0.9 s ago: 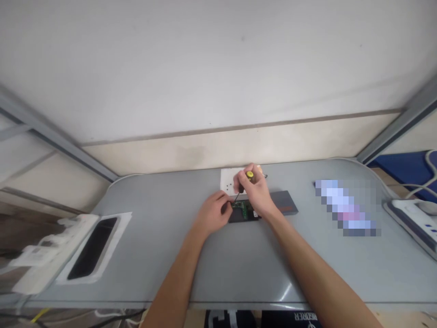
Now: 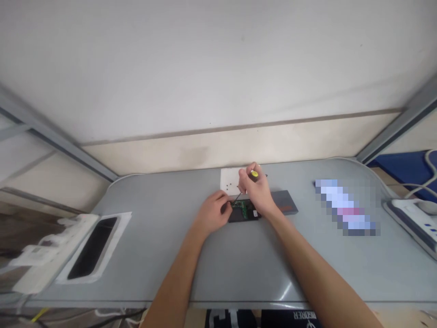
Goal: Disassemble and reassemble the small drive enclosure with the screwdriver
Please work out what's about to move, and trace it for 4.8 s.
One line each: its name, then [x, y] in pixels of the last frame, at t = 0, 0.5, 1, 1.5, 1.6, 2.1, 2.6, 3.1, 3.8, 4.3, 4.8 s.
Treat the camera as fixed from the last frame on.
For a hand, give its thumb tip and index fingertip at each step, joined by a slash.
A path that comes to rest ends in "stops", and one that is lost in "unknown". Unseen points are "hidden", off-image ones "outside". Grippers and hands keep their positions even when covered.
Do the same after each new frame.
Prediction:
black and yellow screwdriver: [247, 185] [246, 184] [245, 183] [241, 183] [240, 187] [242, 186] [243, 189] [248, 184] [256, 177] [284, 203] [269, 210]
dark gray vented enclosure cover: [283, 202] [283, 202] [283, 202] [283, 202] [283, 202] [283, 202] [283, 202] [283, 202] [283, 202] [277, 206] [262, 211]
left hand: [228, 204]/[236, 203] [229, 203]/[236, 203] [229, 203]/[235, 203] [229, 203]/[235, 203] [228, 203]/[234, 204] [228, 203]/[234, 203] [229, 203]/[235, 202] [229, 203]/[235, 203] [229, 203]/[236, 203] [233, 225]/[236, 198] [242, 228]/[239, 192]
right hand: [242, 169]/[245, 176] [247, 166]/[242, 170] [250, 165]/[237, 170] [247, 167]/[237, 173] [241, 171]/[240, 176] [239, 172]/[242, 177] [237, 175]/[245, 181] [247, 166]/[248, 175] [260, 163]/[256, 168] [284, 217]/[271, 198] [269, 222]/[261, 210]

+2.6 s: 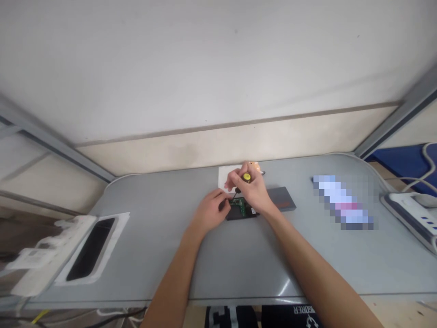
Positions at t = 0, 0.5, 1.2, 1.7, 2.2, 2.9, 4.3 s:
black and yellow screwdriver: [240, 187] [245, 182] [253, 175] [282, 200] [267, 207] [259, 209] [260, 180]
dark gray vented enclosure cover: [281, 199] [281, 199] [281, 199] [275, 204] [260, 209] [249, 207] [247, 200]
left hand: [227, 201]/[233, 200] [227, 201]/[233, 201] [227, 202]/[234, 201] [231, 223]/[233, 196] [241, 226]/[237, 190] [241, 225]/[240, 196] [235, 203]/[228, 214]
right hand: [233, 173]/[242, 179] [243, 164]/[245, 173] [256, 160]/[253, 165] [282, 214]/[269, 195] [267, 219]/[259, 207] [255, 218]/[249, 207] [268, 173]/[261, 177]

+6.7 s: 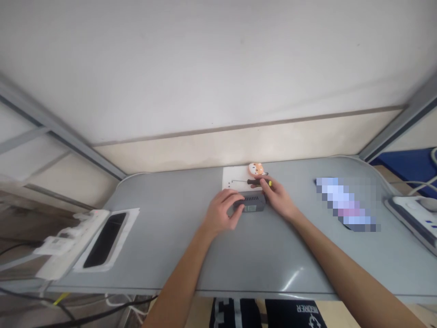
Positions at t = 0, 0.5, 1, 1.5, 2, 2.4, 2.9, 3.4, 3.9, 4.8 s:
black and yellow screwdriver: [253, 182] [264, 177] [273, 184] stops
enclosure base with green circuit board: [249, 203] [237, 202] stops
dark gray vented enclosure cover: [251, 200] [238, 197] stops
left hand: [241, 207]/[245, 202] [227, 202]/[232, 200] [242, 203]/[245, 196] stops
right hand: [260, 180]/[254, 179] [278, 171]/[267, 175] [283, 173]/[275, 179] stops

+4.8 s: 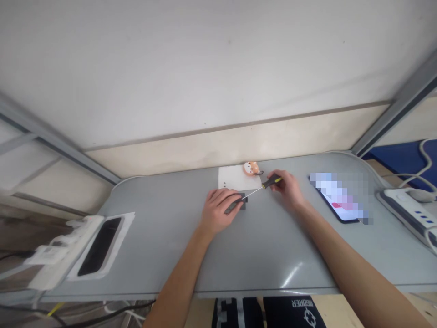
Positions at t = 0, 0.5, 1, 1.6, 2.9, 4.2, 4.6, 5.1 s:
right hand: [275, 171]/[268, 179] [276, 171]/[269, 178] [276, 171]/[269, 178] [276, 172]/[270, 178] [279, 171]/[272, 176] [281, 169]/[274, 175] stops

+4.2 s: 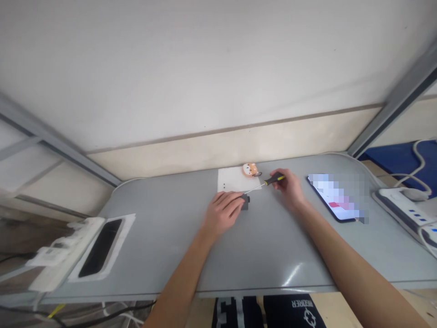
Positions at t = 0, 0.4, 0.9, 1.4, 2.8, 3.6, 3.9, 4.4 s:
black and yellow screwdriver: [268, 181] [269, 181] [269, 180] [268, 180] [262, 174] [264, 174] [270, 171] [269, 178]
enclosure base with green circuit board: [237, 203] [237, 203] [237, 203] [237, 202] [246, 209] [247, 210] [246, 207] [243, 203]
dark gray vented enclosure cover: [238, 199] [239, 198] [239, 198] [238, 199] [246, 211] [247, 212] [247, 210] [244, 203]
left hand: [239, 204]/[246, 203] [239, 204]/[247, 202] [239, 203]/[246, 202] [239, 204]/[245, 203] [234, 203]/[234, 201] [240, 227]/[243, 205] [236, 208]/[239, 205] [230, 198]/[231, 211]

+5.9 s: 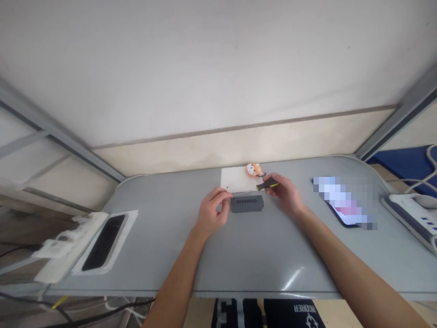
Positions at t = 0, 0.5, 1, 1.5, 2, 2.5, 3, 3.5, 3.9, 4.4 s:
black and yellow screwdriver: [262, 187] [262, 186] [264, 181] [249, 188] [268, 180] [269, 183] [269, 185] [269, 185] [272, 182] [275, 180]
enclosure base with green circuit board: [247, 203] [247, 203] [247, 203] [246, 204] [232, 200] [233, 200] [232, 201] [233, 200] [234, 200] [238, 199]
dark gray vented enclosure cover: [247, 203] [247, 203] [247, 203] [246, 204] [233, 200] [234, 200] [233, 201] [233, 200] [234, 200] [238, 199]
left hand: [225, 200]/[234, 200] [226, 202]/[234, 201] [222, 199]/[232, 198] [230, 202]/[233, 194] [220, 199]/[225, 197] [234, 200]/[237, 193] [236, 202]/[239, 196] [235, 202]/[240, 196] [235, 202]/[241, 196] [238, 202]/[245, 197]
right hand: [272, 175]/[264, 182] [272, 175]/[265, 182] [274, 173]/[265, 178] [255, 187]/[249, 186] [280, 175]/[273, 177] [280, 177]/[274, 181] [279, 177]/[274, 181] [281, 178]/[274, 182] [286, 176]/[277, 179] [288, 175]/[280, 177]

